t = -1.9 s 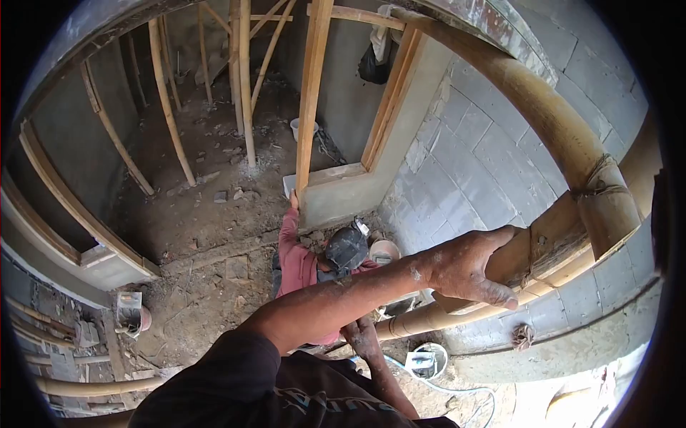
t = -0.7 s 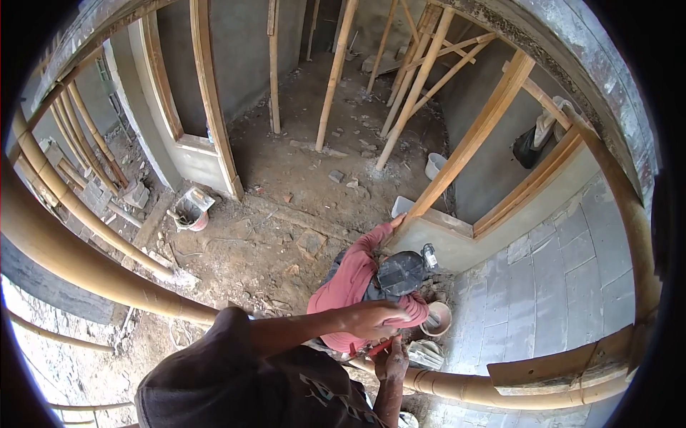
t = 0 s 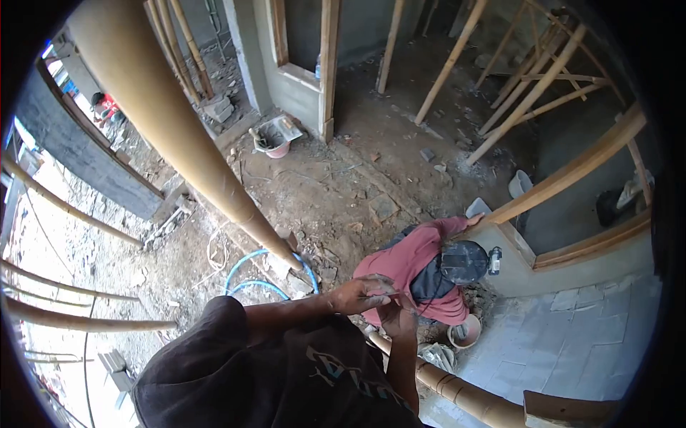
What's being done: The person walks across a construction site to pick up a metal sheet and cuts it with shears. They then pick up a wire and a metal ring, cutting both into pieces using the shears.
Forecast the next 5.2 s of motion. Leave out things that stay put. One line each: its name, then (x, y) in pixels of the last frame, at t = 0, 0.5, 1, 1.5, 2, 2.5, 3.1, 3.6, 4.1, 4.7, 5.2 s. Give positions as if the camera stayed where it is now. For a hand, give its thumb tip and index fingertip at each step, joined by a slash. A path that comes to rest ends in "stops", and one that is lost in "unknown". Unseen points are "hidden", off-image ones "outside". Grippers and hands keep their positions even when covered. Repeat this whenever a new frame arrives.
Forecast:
red-handled metal shears: (394, 299) (315, 297) (232, 330) (198, 346) (186, 350) (167, 349) (173, 375) (193, 411) outside outside outside
left hand: (385, 304)/(393, 292) (313, 308)/(314, 294) (224, 318)/(228, 319) (187, 331)/(197, 336) (166, 339)/(179, 340) (153, 347)/(158, 343) (166, 390)/(166, 384) (193, 427)/(192, 422) outside outside outside
right hand: (404, 291)/(395, 290) (332, 294)/(319, 293) (245, 332)/(247, 332) (203, 370)/(198, 345) (199, 367)/(195, 357) (170, 352)/(175, 357) (174, 368)/(187, 373) (192, 404)/(204, 405) outside outside outside

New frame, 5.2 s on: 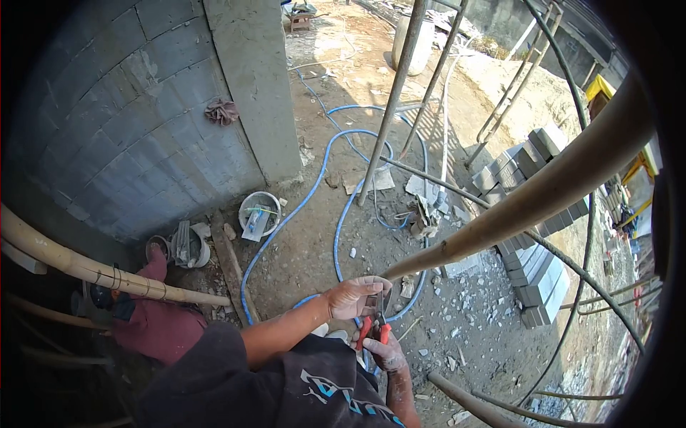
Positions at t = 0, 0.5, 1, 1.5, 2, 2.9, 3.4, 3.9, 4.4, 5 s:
red-handled metal shears: (377, 319) (376, 315) (385, 316) (378, 318) (380, 315) (390, 314) (384, 302) (376, 232) (344, 137) (353, 112)
left hand: (378, 285)/(387, 286) (375, 283)/(385, 281) (391, 284)/(401, 298) (386, 285)/(396, 299) (379, 282)/(393, 289) (274, 317)/(275, 325) (281, 298)/(280, 304) (275, 257)/(275, 265) (271, 165)/(272, 173) (324, 88)/(324, 93)
right hand: (366, 342)/(361, 326) (361, 334)/(361, 331) (370, 328)/(369, 331) (364, 326)/(360, 325) (369, 322)/(363, 322) (380, 321)/(380, 326) (372, 310)/(373, 314) (368, 237)/(367, 244) (337, 138)/(337, 146) (348, 114)/(347, 118)

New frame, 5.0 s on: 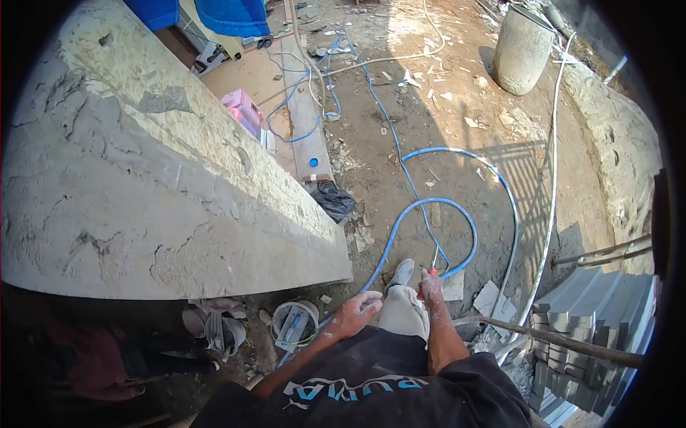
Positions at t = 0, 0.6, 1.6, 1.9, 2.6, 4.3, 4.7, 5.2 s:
red-handled metal shears: (432, 270) (484, 237) (461, 90) (453, 64) (438, 25) (438, 4) outside outside
left hand: (379, 304)/(379, 297) (371, 180)/(368, 184) (390, 44)/(389, 49) (365, 70)/(364, 75) (357, 28)/(357, 33) outside outside outside
right hand: (423, 272)/(420, 280) (475, 235)/(474, 242) (455, 90)/(456, 95) (455, 81)/(458, 85) (435, 25)/(436, 28) (434, 3)/(432, 4) outside outside

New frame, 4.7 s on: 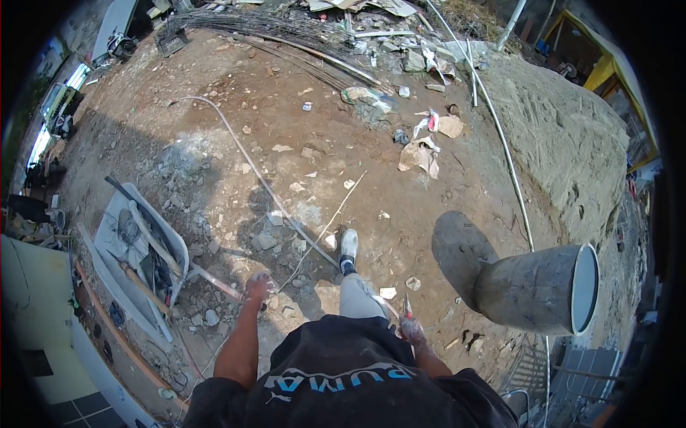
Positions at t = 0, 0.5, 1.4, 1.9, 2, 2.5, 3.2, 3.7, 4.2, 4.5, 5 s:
red-handled metal shears: (407, 314) (406, 193) (304, 82) (275, 64) (265, 51) (265, 51) (238, 30) (230, 15) (223, 11) (219, 8) (214, 5)
left hand: (267, 276)/(268, 277) (249, 243)/(252, 246) (217, 84)/(218, 87) (189, 112)/(189, 117) (188, 112)/(188, 117) (185, 71)/(186, 74) (194, 36)/(194, 39) (180, 41)/(180, 43) (177, 45)/(177, 47) (174, 32)/(174, 34) (184, 13)/(185, 14)
right hand: (402, 316)/(399, 325) (400, 197)/(402, 205) (299, 85)/(300, 90) (271, 66)/(274, 69) (263, 53)/(265, 55) (259, 54)/(261, 56) (234, 33)/(235, 33) (227, 17)/(229, 18) (223, 17)/(225, 19) (217, 10)/(216, 11) (213, 6)/(212, 7)

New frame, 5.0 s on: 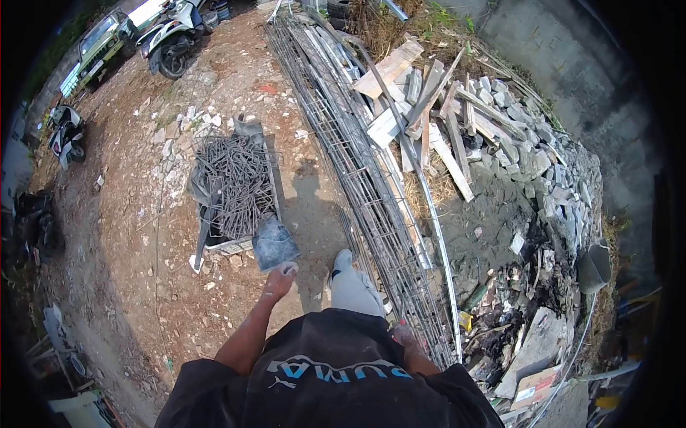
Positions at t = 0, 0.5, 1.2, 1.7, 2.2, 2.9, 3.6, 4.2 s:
red-handled metal shears: (399, 324) (419, 229) (382, 152) (377, 146) (368, 117) (318, 65) (287, 69) (266, 58)
left hand: (294, 270)/(293, 267) (307, 188)/(305, 186) (290, 82)/(290, 85) (303, 60)/(303, 63) (301, 45)/(302, 47) (277, 30)/(277, 32) (275, 23)/(275, 25) (286, 15)/(288, 18)
right hand: (394, 321)/(392, 327) (408, 232)/(409, 239) (374, 150)/(372, 157) (371, 144)/(367, 151) (364, 115)/(360, 120) (313, 64)/(311, 68) (283, 68)/(279, 70) (267, 56)/(263, 56)

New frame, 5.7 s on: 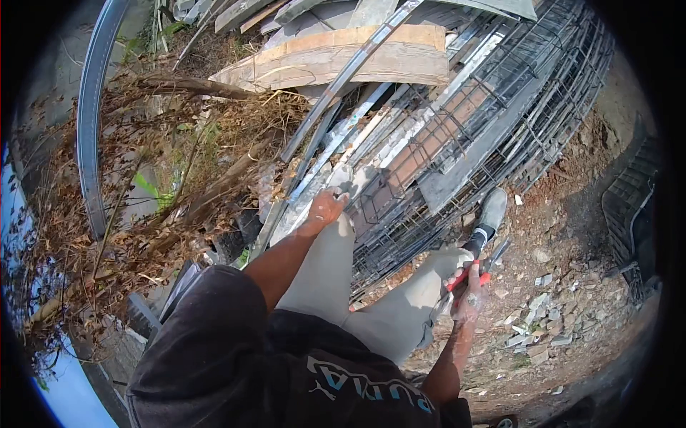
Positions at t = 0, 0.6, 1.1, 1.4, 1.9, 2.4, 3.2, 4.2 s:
red-handled metal shears: (479, 270) (381, 219) (379, 221) stops
short grey metal sheet piece: hidden hidden hidden hidden (340, 134) (340, 134) (340, 139) (359, 116)
left hand: (350, 200)/(341, 195) (333, 140)/(328, 138) (331, 139)/(329, 136) (330, 137)/(328, 136) (333, 141)/(330, 139) (334, 142)/(330, 138) (332, 145)/(328, 137) (361, 121)/(356, 109)
right hand: (477, 264)/(469, 265) (371, 222)/(372, 225) (369, 225)/(370, 228) stops

